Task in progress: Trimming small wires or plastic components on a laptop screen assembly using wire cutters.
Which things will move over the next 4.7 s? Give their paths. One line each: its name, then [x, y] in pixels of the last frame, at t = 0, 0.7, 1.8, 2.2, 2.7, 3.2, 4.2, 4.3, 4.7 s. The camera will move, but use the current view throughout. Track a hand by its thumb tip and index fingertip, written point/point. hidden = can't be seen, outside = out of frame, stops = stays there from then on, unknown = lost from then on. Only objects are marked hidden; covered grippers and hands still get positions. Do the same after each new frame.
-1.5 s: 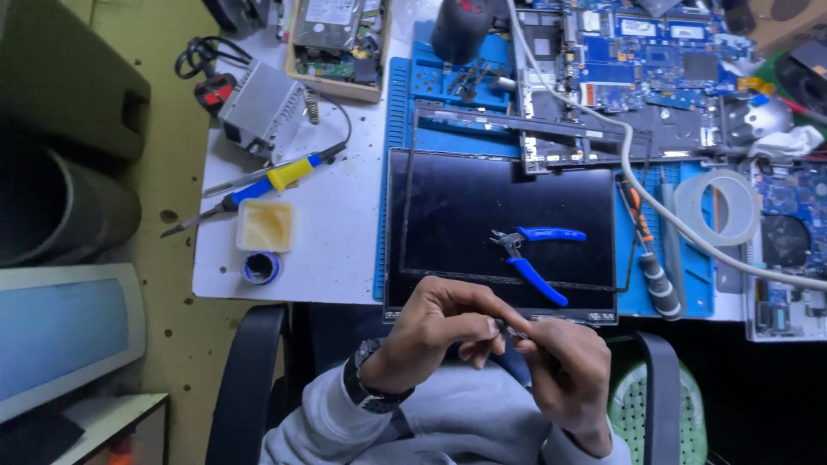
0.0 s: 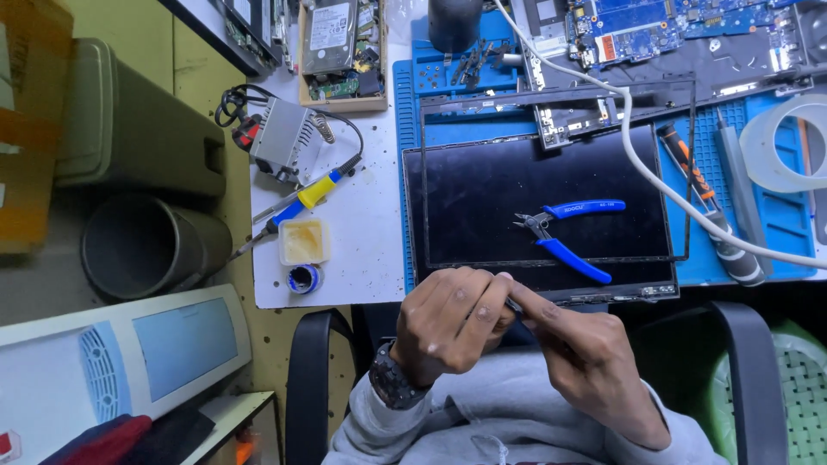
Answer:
metal tweezers: [519, 307] [529, 310] [528, 349] [533, 370] hidden hidden [533, 332] [533, 331] [530, 338]
left hand: [506, 294]/[507, 280] [502, 294]/[518, 273] [506, 333]/[514, 324] [515, 359]/[521, 338] [529, 315]/[533, 297] [527, 331]/[520, 313] [515, 317]/[534, 301] [510, 313]/[532, 296] [524, 317]/[525, 298]
right hand: [538, 330]/[509, 282] [531, 327]/[523, 298] [544, 359]/[538, 357] [553, 369]/[547, 379] [537, 326]/[533, 309] [538, 339]/[523, 326] [543, 334]/[536, 315] [539, 335]/[535, 305] [532, 330]/[526, 317]

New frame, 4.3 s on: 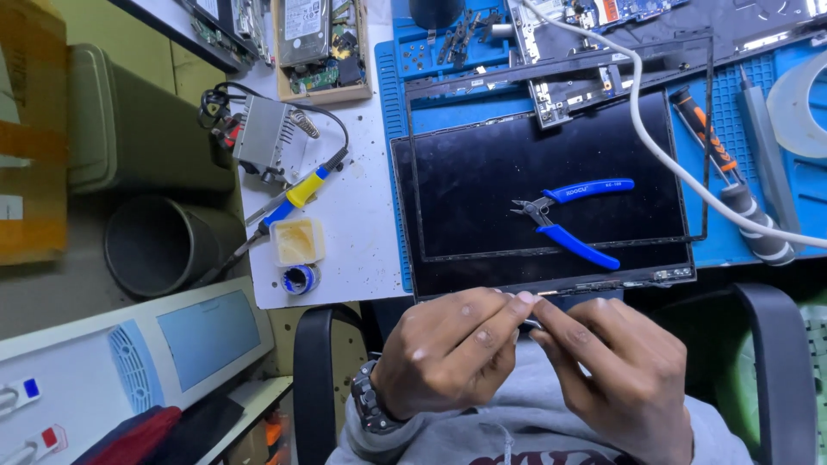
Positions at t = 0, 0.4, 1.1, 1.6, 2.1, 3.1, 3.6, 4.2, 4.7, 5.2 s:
metal tweezers: [532, 325] [530, 332] [526, 342] [526, 338] [530, 335] [610, 312] [558, 309] [599, 278] [667, 191] [686, 176]
small black plastic piece: hidden hidden hidden hidden hidden hidden [493, 297] [465, 307] [457, 284] [445, 259]
left hand: [504, 311]/[525, 293] [520, 313]/[521, 292] [520, 343]/[512, 317] [501, 332]/[510, 317] [528, 348]/[523, 309] [334, 366]/[337, 365] [504, 306]/[495, 279] [464, 316]/[476, 299] [462, 291]/[456, 268] [452, 269]/[444, 267]
right hand: [539, 329]/[533, 298] [533, 323]/[526, 309] [562, 339]/[530, 335] [558, 339]/[532, 341] [541, 344]/[537, 328] [617, 334]/[612, 317] [564, 321]/[562, 302] [586, 278]/[596, 255] [679, 209]/[678, 175] [695, 193]/[688, 169]

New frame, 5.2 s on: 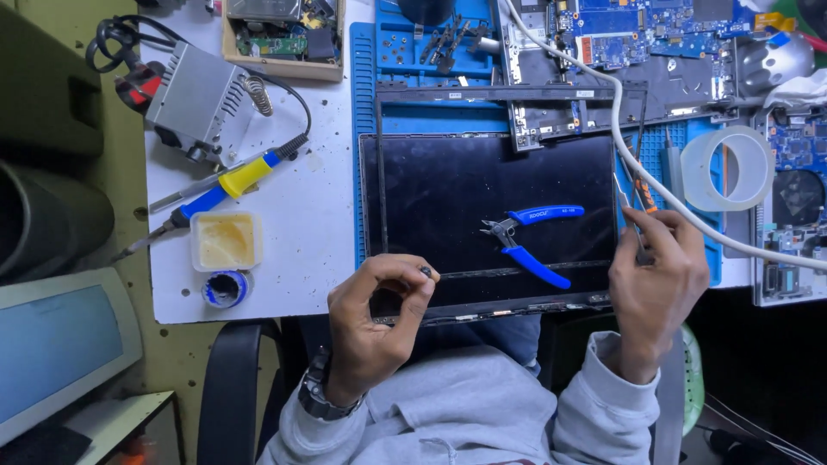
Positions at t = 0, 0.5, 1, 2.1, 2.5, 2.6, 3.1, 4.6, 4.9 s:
blue-handled wire cutters: [527, 238] [532, 240] [531, 242] [471, 355] [472, 357] [474, 355] [473, 355] [482, 356] [481, 354]
metal tweezers: [628, 211] [635, 230] stops
small black plastic piece: [426, 273] [440, 276] [451, 280] [443, 317] [447, 320] [448, 319] [452, 317] [463, 321] [465, 324]
left hand: [431, 284]/[426, 282] [449, 284]/[432, 271] [455, 286]/[451, 276] [448, 332]/[445, 307] [448, 330]/[445, 309] [449, 330]/[447, 309] [453, 327]/[451, 308] [461, 327]/[462, 312] [463, 329]/[465, 316]
right hand: [631, 226]/[629, 205] [520, 265]/[539, 207] [518, 258]/[530, 209] [470, 373]/[432, 329] [470, 368]/[431, 331] [473, 367]/[432, 336] [470, 365]/[435, 324] [488, 360]/[434, 347] [485, 365]/[436, 334]

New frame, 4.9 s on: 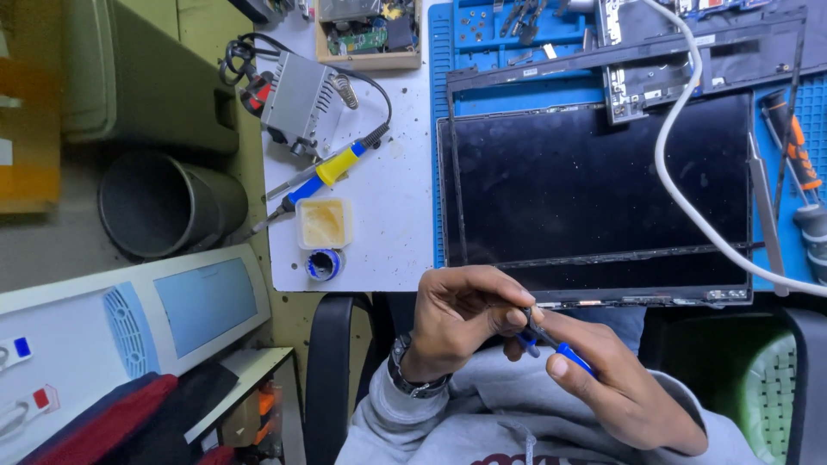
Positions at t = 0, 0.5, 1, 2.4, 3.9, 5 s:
right hand: [548, 355]/[500, 319] [551, 350]/[504, 333] [548, 349]/[525, 358] [544, 354]/[511, 316] [548, 351]/[528, 355] [548, 352]/[519, 343]

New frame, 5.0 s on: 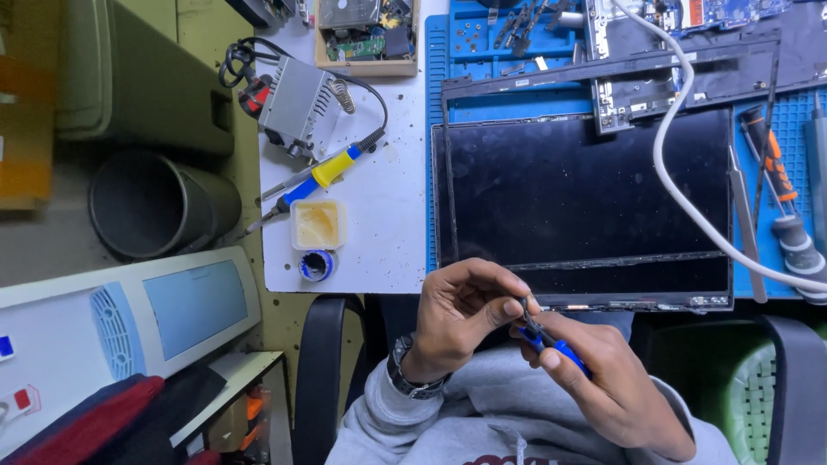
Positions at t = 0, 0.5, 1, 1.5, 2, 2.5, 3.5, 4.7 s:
blue-handled wire cutters: [544, 338] [539, 340] [541, 340] [544, 350] [585, 363] [611, 341] [611, 365] [603, 350]
small black plastic piece: [522, 302] [523, 305] [520, 300] [520, 300] [526, 298] [552, 301] [576, 335] [577, 340]
left hand: [522, 307]/[524, 290] [523, 311]/[521, 293] [522, 305]/[522, 289] [523, 310]/[516, 288] [527, 309]/[522, 279] [554, 311]/[551, 293] [580, 333]/[577, 318] [581, 352]/[571, 328]
right hand: [542, 352]/[513, 344] [543, 349]/[523, 368] [547, 348]/[537, 376] [540, 359]/[524, 367] [565, 379]/[557, 303] [594, 356]/[613, 287] [578, 371]/[605, 315] [565, 379]/[616, 311]

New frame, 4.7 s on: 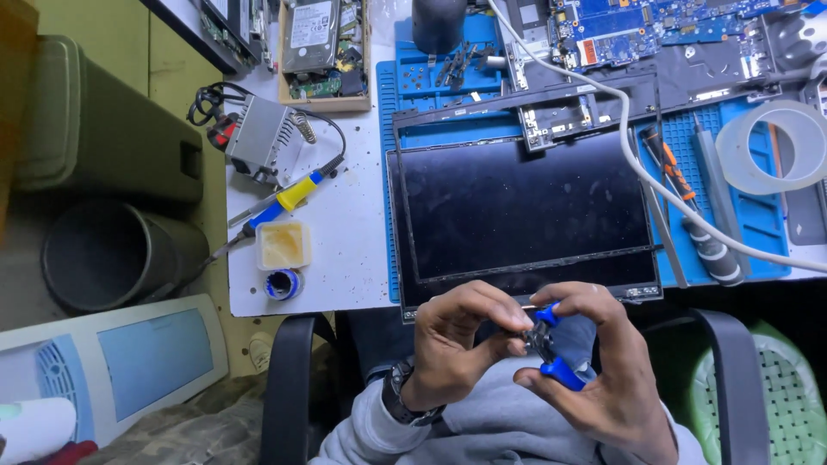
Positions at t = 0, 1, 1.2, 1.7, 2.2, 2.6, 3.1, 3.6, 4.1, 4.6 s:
blue-handled wire cutters: [549, 346] [453, 397] [569, 377] [586, 345] [557, 347] [549, 346] [547, 348] [545, 344] [544, 348] [539, 349]
small black plastic piece: [522, 335] hidden hidden [520, 312] [521, 323] [520, 323] [524, 325] [516, 317] stops
left hand: [526, 345]/[516, 324] [493, 313]/[486, 297] [498, 316]/[484, 300] [515, 314]/[509, 305] [520, 328]/[513, 312] [521, 332]/[516, 311] [526, 333]/[519, 314] [517, 324]/[511, 304] stops
right hand: [519, 378]/[557, 308] [441, 450]/[432, 443] [561, 403]/[542, 354] [593, 365]/[529, 314] [571, 361]/[520, 329] [574, 357]/[521, 332] [570, 347]/[520, 347] [564, 351]/[528, 357] [564, 349]/[515, 363] [563, 358]/[514, 340]

